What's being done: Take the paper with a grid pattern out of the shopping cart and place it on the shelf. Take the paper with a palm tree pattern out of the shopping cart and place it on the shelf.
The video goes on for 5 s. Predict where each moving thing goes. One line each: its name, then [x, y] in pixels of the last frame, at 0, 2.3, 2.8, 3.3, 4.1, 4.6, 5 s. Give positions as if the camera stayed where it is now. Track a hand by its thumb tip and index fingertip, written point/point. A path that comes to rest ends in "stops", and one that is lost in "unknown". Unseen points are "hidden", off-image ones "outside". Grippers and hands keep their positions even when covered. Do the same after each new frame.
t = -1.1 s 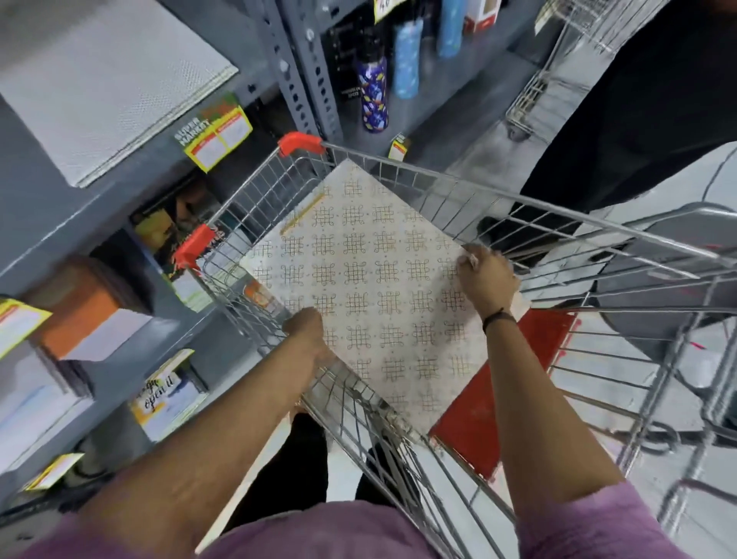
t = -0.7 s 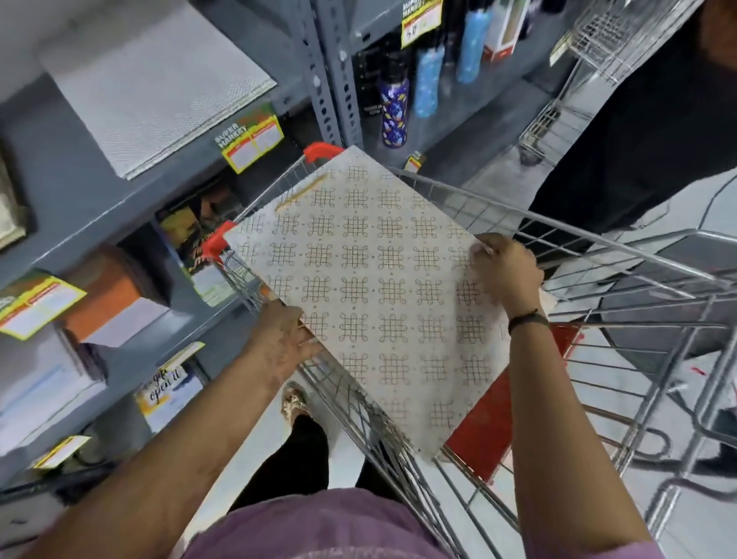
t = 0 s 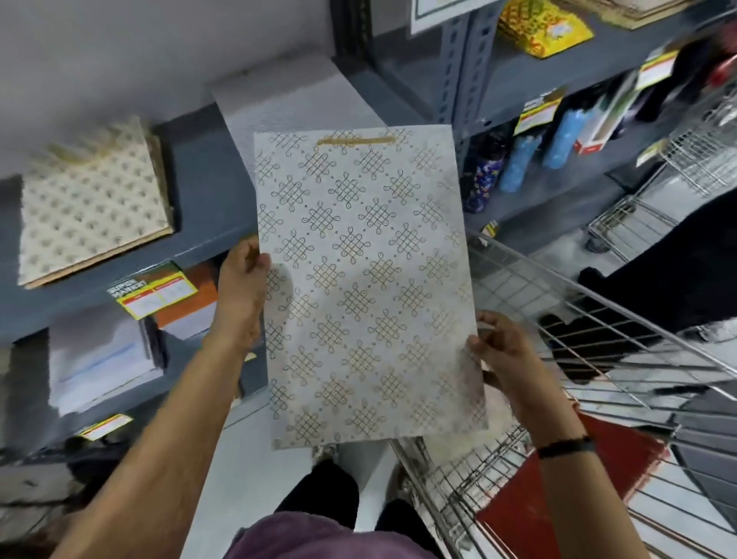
white grid-patterned paper bag: [366, 286] [306, 123] stops
cream palm-patterned paper bag: [466, 438] [440, 378] [439, 383] [457, 336] [406, 254] [99, 165] [39, 161]
right hand: [471, 336]/[465, 318] [484, 384]/[491, 381] [487, 400]/[492, 399] [525, 356]/[529, 356] [487, 309]/[479, 306] [219, 207]/[203, 180] [164, 187]/[136, 167]

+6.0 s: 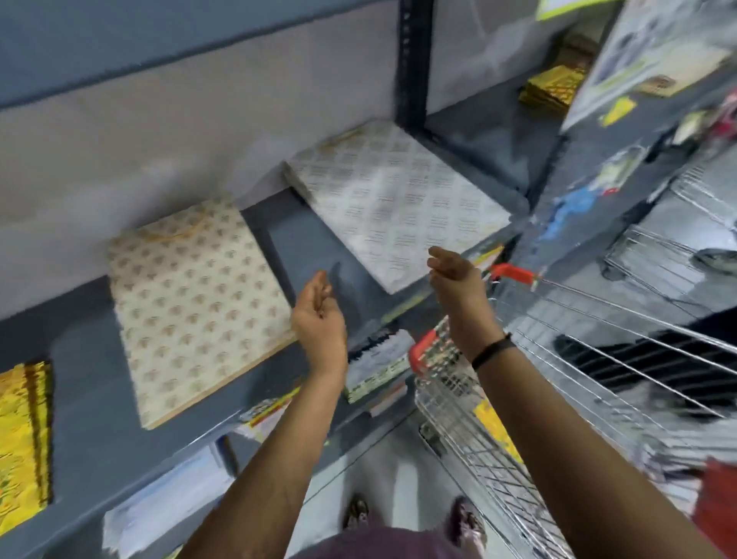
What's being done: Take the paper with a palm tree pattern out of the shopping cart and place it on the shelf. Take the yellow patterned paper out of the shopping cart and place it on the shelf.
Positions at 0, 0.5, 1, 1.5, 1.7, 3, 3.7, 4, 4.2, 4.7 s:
yellow paper bag with red and green pattern: [497, 429] [497, 429] [486, 444] [500, 447] [521, 417] [107, 381] [16, 444] [14, 444] [9, 444] outside
left hand: [322, 299]/[317, 274] [556, 369]/[555, 378] [519, 442]/[506, 450] [512, 426]/[502, 423] [540, 401]/[537, 390] outside outside outside outside outside
right hand: [437, 281]/[429, 254] [623, 381]/[614, 361] [560, 428]/[552, 415] [576, 450]/[570, 444] [605, 438]/[612, 431] [110, 403]/[107, 393] [6, 515]/[13, 454] [7, 529]/outside [10, 523]/[9, 472] [10, 522]/[15, 475]

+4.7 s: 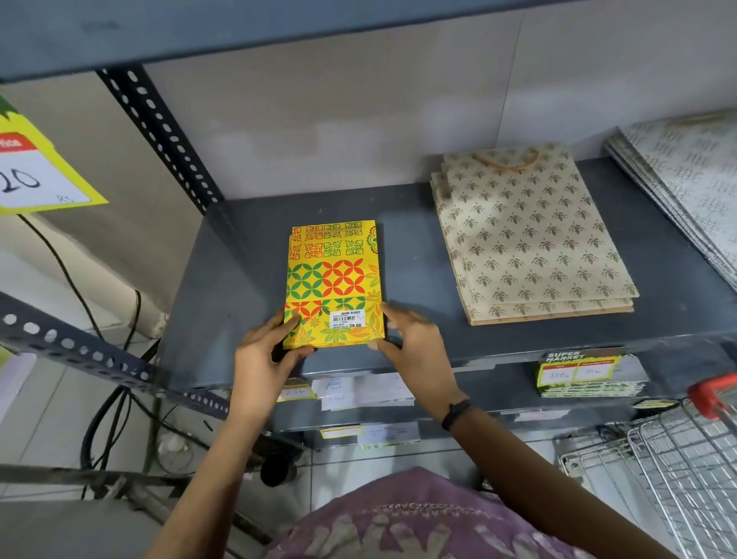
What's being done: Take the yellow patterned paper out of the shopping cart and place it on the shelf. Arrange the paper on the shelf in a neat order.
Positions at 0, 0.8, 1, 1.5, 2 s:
cream palm-patterned paper bag: [532, 228] [532, 228] [534, 229] [546, 230] [564, 230]
left hand: [310, 354]/[296, 318] [507, 322]/[475, 273] [506, 324]/[481, 285] [503, 325]/[482, 298] [689, 310]/[648, 275]
right hand: [371, 340]/[375, 308] [599, 307]/[609, 268] [603, 305]/[605, 268] [616, 308]/[611, 281] outside

